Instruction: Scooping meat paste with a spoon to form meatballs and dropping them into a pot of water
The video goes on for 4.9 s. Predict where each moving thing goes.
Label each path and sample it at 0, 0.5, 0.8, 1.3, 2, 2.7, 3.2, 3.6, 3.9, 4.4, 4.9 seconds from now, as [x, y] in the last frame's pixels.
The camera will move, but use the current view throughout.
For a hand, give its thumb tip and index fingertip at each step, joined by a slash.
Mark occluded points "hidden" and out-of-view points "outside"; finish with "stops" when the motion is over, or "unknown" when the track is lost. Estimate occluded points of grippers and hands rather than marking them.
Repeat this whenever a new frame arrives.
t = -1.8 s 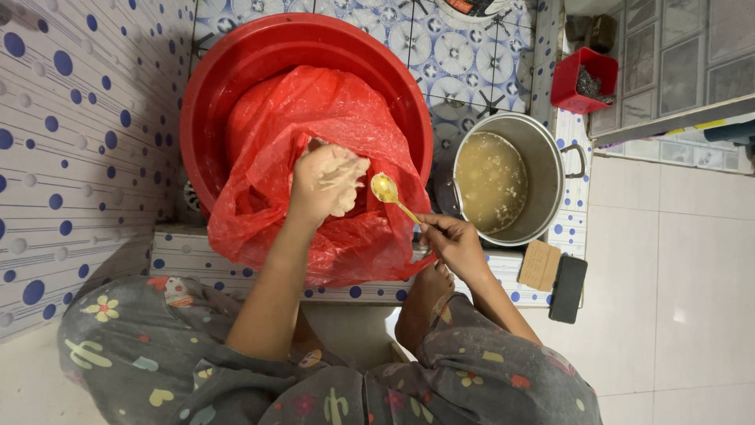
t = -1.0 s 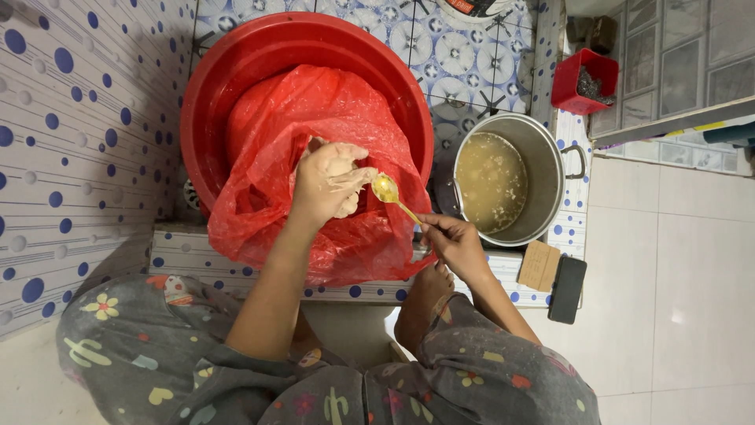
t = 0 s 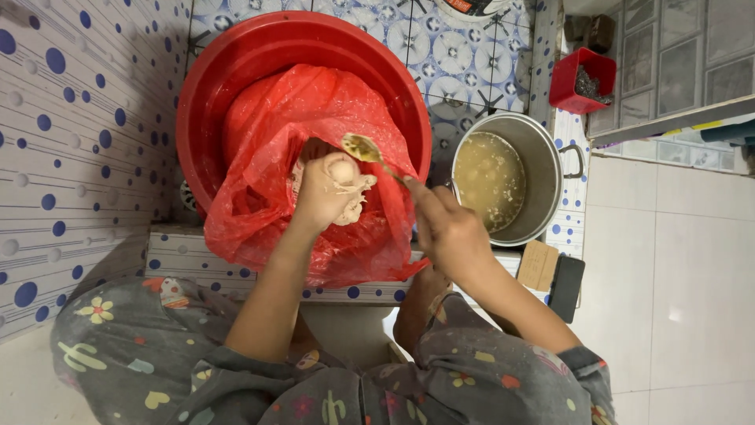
gold metal spoon: [377, 161] [369, 189] [430, 172] [483, 188] [387, 213] [416, 180] [413, 185] stops
handful of pale meat paste: [346, 188] [343, 187] [339, 187] [341, 189] [360, 184] [319, 170] [340, 175] [341, 172] [342, 176] stops
pale meatball: [342, 171] [351, 181] [418, 156] hidden hidden hidden hidden hidden hidden hidden hidden
left hand: [367, 186]/[359, 176] [351, 189]/[351, 185] [346, 172]/[345, 178] [350, 175]/[339, 183] [370, 165]/[363, 166] [345, 152]/[326, 152] [361, 152]/[355, 151] [368, 172]/[355, 171] [361, 154]/[361, 147] [359, 161]/[353, 172] [371, 180]/[360, 174]
right hand: [420, 206]/[406, 188] [401, 215]/[389, 206] [456, 204]/[450, 192] [493, 208]/[488, 202] [413, 230]/[403, 222] [434, 215]/[427, 204] [433, 219]/[425, 211] stops

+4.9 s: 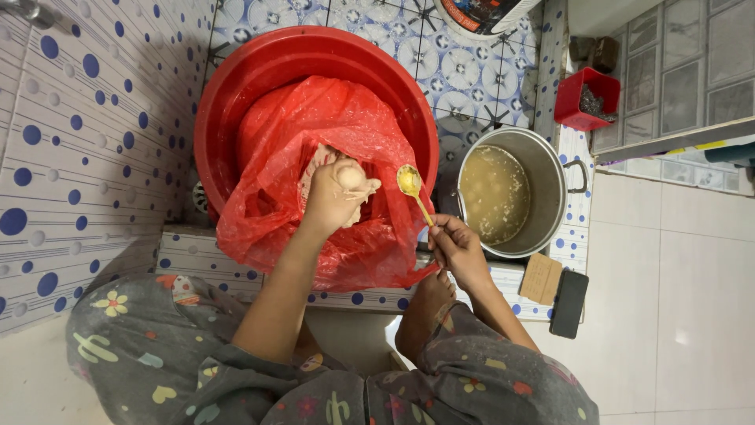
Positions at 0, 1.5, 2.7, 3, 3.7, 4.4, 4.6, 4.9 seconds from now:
gold metal spoon: [416, 196] [382, 202] [451, 178] [392, 224] [390, 231] [396, 218] stops
handful of pale meat paste: [353, 187] [353, 195] [356, 192] [369, 193] [345, 182] [360, 186] stops
pale meatball: [349, 176] [364, 190] hidden hidden hidden hidden hidden hidden
left hand: [377, 189]/[366, 183] [366, 190]/[367, 193] [371, 168]/[358, 176] [388, 192]/[386, 182] [359, 182]/[353, 178] [379, 190]/[377, 180] [377, 187]/[371, 187] [376, 185]/[372, 172]
right hand: [434, 229]/[427, 220] [413, 225]/[400, 216] [470, 210]/[467, 201] [421, 241]/[409, 234] [420, 250]/[410, 244] [423, 244]/[413, 234] stops

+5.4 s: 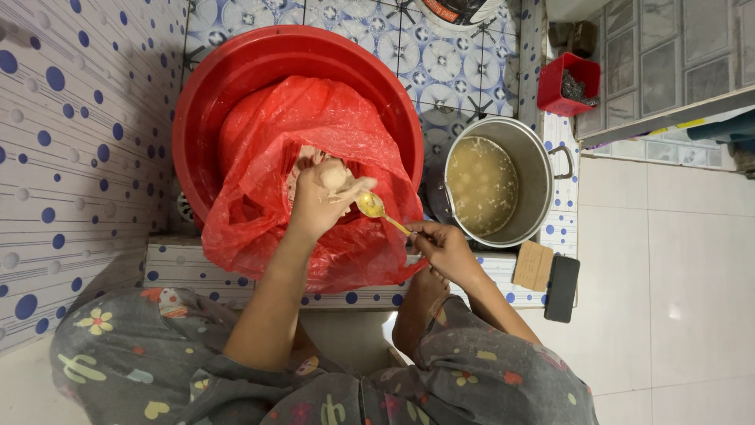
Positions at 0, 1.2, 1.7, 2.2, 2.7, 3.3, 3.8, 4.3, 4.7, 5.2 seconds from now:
gold metal spoon: [383, 215] [400, 173] [366, 187] [391, 191] [476, 190] [487, 163] [368, 213] [355, 201] [341, 212] [358, 200]
pale meatball: hidden hidden [342, 183] [377, 177] hidden hidden hidden hidden hidden hidden
left hand: [362, 184]/[351, 184] [374, 199]/[365, 176] [372, 189]/[363, 191] [352, 185]/[345, 193] [345, 182]/[334, 191] [360, 178]/[342, 185] [346, 153]/[332, 177] [320, 152]/[339, 158] [297, 149]/[315, 167] [325, 164]/[337, 173]
right hand: [411, 241]/[400, 231] [428, 208]/[418, 194] [403, 222]/[390, 207] [423, 221]/[413, 208] [486, 211]/[484, 205] [492, 195]/[491, 184] [399, 235]/[388, 226] [396, 236]/[380, 218] [397, 240]/[379, 225] [401, 234]/[385, 215]

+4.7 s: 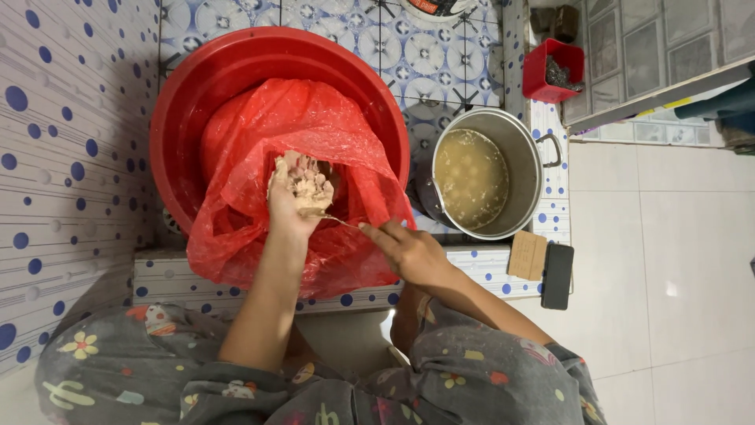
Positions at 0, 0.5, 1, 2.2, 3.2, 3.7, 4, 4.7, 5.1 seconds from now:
gold metal spoon: [326, 216] [344, 202] [392, 184] [393, 187] [374, 173] [350, 196] [362, 203] [472, 183] [409, 178]
handful of pale meat paste: [309, 191] [327, 195] [322, 188] [333, 191] [333, 196] [331, 202] [326, 196] [326, 197] [330, 189]
pale meatball: hidden hidden hidden hidden [326, 185] [329, 189] [348, 193] hidden hidden
left hand: [279, 154]/[298, 171] [310, 167]/[322, 176] [348, 179]/[335, 186] [345, 184]/[349, 174] [359, 198]/[345, 180] [349, 195]/[343, 193] [341, 197]/[338, 195] [339, 192]/[333, 197] [337, 190]/[327, 176]
right hand: [384, 241]/[366, 227] [389, 234]/[372, 215] [417, 216]/[409, 201] [414, 218]/[407, 204] [406, 210]/[396, 196] [383, 223]/[366, 211] [397, 226]/[388, 214] [481, 205]/[477, 197] [434, 205]/[429, 192]

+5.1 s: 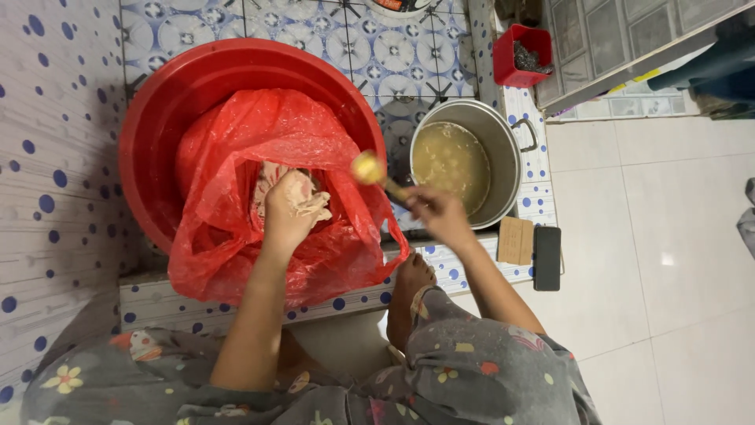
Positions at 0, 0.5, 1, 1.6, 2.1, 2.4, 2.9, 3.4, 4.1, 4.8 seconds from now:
gold metal spoon: [382, 179] [332, 219] [360, 199] [360, 200] [361, 199] [361, 199] [361, 198] [365, 195] [325, 195] [441, 169]
handful of pale meat paste: [304, 198] [302, 198] [287, 197] [303, 203] [304, 202] [305, 200] [308, 202] [299, 202] [310, 206] [301, 210]
pale meatball: hidden hidden hidden hidden hidden hidden hidden hidden [303, 196] [430, 156]
left hand: [312, 199]/[300, 186] [308, 196]/[320, 211] [312, 188]/[301, 184] [331, 198]/[326, 186] [331, 209]/[322, 199] [338, 208]/[323, 198] [337, 204]/[324, 186] [326, 215]/[311, 207] [341, 204]/[331, 198] [315, 208]/[310, 212]
right hand: [410, 203]/[404, 191] [367, 230]/[355, 225] [393, 221]/[383, 209] [392, 221]/[383, 210] [393, 220]/[382, 209] [394, 220]/[383, 209] [392, 219]/[382, 208] [395, 219]/[385, 206] [370, 226]/[354, 214] [456, 193]/[452, 183]

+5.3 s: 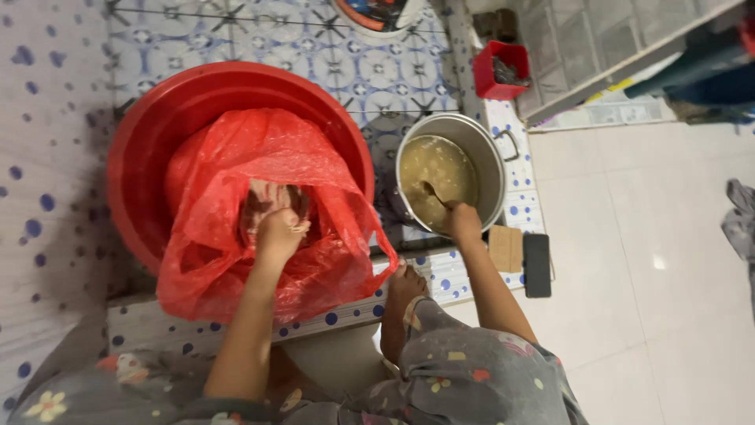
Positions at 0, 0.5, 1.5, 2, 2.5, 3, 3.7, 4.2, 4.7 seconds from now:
gold metal spoon: [435, 196] [436, 188] [451, 188] [451, 191] [445, 185] [422, 162] [349, 189] stops
handful of pale meat paste: [294, 226] [277, 203] [287, 202] [292, 202] [290, 207] [274, 210] [274, 221] [264, 221] [265, 217]
left hand: [306, 221]/[298, 222] [299, 216]/[276, 186] [306, 169]/[291, 159] [307, 171]/[301, 169] [295, 190]/[292, 203] [299, 194]/[278, 179] [298, 214]/[284, 203] [290, 212]/[280, 195] [291, 209]/[281, 210]
right hand: [448, 211]/[443, 206] [453, 207]/[448, 200] [465, 210]/[463, 203] [464, 214]/[460, 206] [463, 208]/[461, 201] [447, 194]/[443, 183] [381, 218]/[374, 205] stops

